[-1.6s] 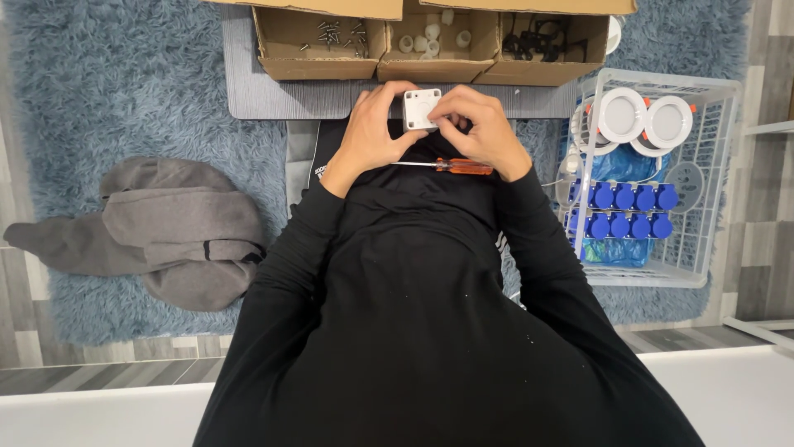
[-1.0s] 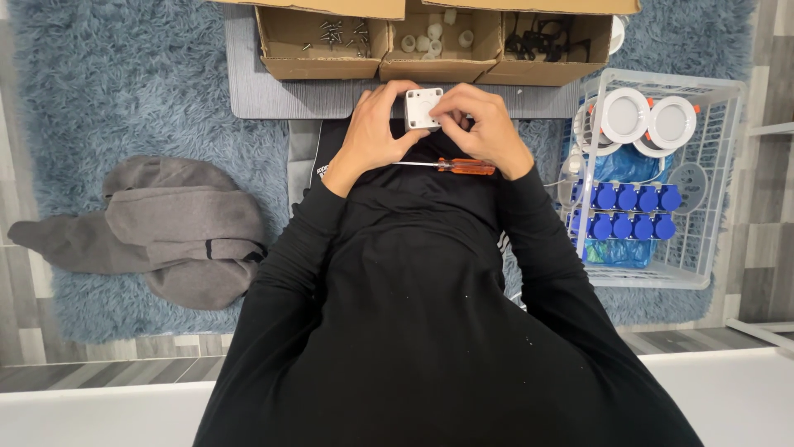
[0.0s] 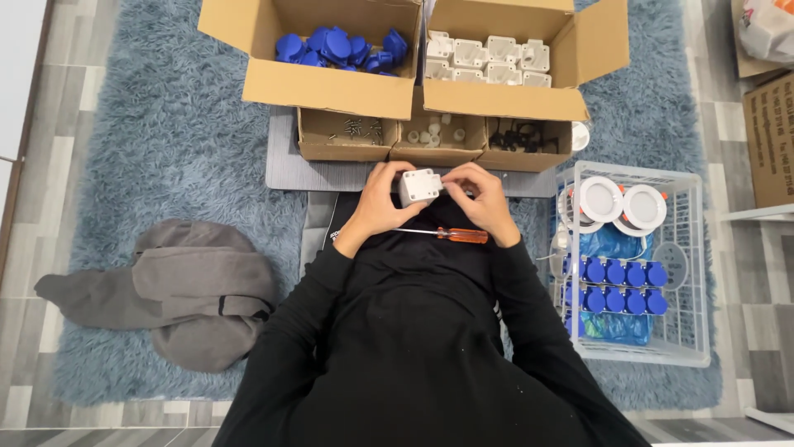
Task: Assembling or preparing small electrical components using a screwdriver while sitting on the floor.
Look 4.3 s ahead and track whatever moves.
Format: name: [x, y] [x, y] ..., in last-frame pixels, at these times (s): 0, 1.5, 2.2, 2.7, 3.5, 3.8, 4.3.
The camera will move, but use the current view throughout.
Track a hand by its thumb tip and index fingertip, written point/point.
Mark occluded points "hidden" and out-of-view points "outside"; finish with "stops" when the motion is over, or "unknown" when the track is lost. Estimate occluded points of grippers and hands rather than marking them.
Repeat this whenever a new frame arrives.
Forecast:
white square plastic housing: [419, 186] [426, 209] [416, 207] [421, 204] [423, 211] stops
left hand: [425, 206]/[413, 166] [418, 218]/[425, 181] [417, 219]/[421, 184] [412, 217]/[414, 174] [408, 210]/[419, 186] [419, 227]/[420, 182] [416, 219]/[420, 183]
right hand: [447, 185]/[443, 179] [436, 234]/[435, 189] [424, 237]/[433, 183] [426, 232]/[434, 184] [428, 236]/[431, 194] [432, 227]/[438, 179] [434, 225]/[439, 185]

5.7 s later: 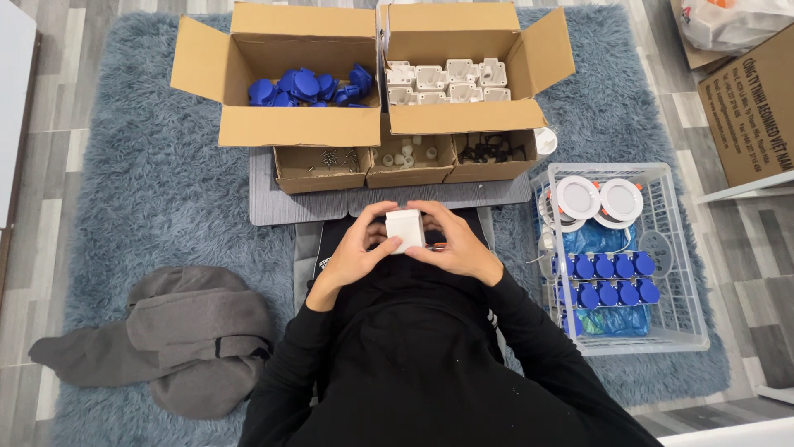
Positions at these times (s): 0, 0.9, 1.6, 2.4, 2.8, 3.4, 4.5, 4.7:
white square plastic housing: [404, 231] [404, 230] [400, 230] [401, 235] [401, 230] [397, 233] [459, 96] [480, 53]
left hand: [398, 242]/[395, 205] [401, 244]/[397, 206] [392, 231]/[396, 204] [395, 240]/[397, 211] [393, 239]/[392, 204] [387, 233]/[397, 213] [405, 244]/[398, 212] [425, 264]/[424, 235]
right hand: [408, 253]/[409, 205] [408, 246]/[408, 209] [406, 250]/[408, 209] [411, 246]/[410, 214] [410, 250]/[411, 207] [408, 253]/[403, 223] [458, 126]/[477, 76] [475, 72]/[494, 37]

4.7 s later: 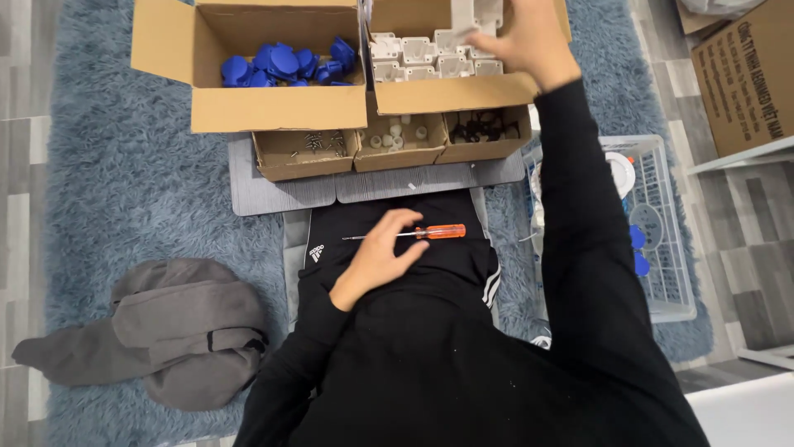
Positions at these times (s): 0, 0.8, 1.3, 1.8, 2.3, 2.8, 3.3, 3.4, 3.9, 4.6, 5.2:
white square plastic housing: [476, 15] [492, 28] [499, 36] stops
white socket with blue cap: [567, 306] [567, 306] [567, 306] [567, 306] [556, 300] [560, 303] [612, 256] [610, 228] [439, 195] [400, 185] [399, 190]
left hand: [421, 246]/[418, 216] [426, 257]/[428, 231] [424, 254]/[425, 230] [424, 255]/[424, 231] [420, 253]/[419, 231] [419, 253]/[420, 232] [419, 251]/[420, 230] [420, 249]/[420, 228] [423, 240]/[407, 192] [393, 201]/[379, 171] [394, 202]/[392, 174]
right hand: [469, 36]/outside [493, 37]/[502, 25] [639, 154]/[655, 140] [588, 285]/[595, 297] [558, 282]/[561, 293] [569, 292]/[570, 296] [636, 257]/[616, 242] [642, 241]/[617, 223] [416, 231]/[415, 191] [417, 211]/[428, 182] [419, 202]/[427, 174]

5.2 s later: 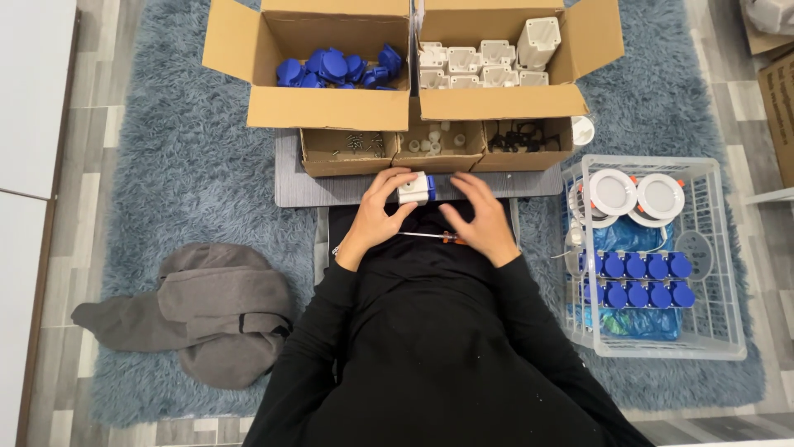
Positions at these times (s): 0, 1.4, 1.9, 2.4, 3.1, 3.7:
left hand: [417, 205]/[417, 176] [418, 193]/[423, 181] [423, 195]/[410, 187] [419, 192]/[413, 180] [422, 187]/[412, 181] [415, 187]/[418, 178]
right hand: [442, 207]/[452, 179] [415, 209]/[423, 176] stops

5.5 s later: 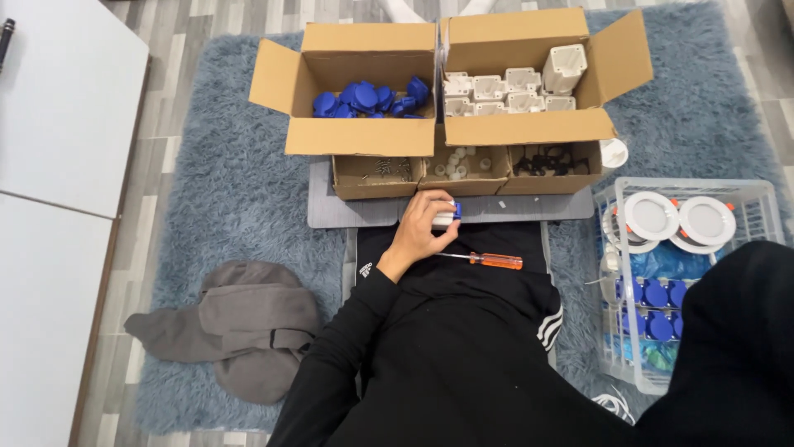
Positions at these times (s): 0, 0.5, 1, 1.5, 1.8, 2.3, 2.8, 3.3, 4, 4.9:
orange-handled screwdriver: [476, 258] [476, 258] [476, 258] [488, 253] [483, 253] [548, 238] [541, 232] [538, 227] [538, 227] [533, 231]

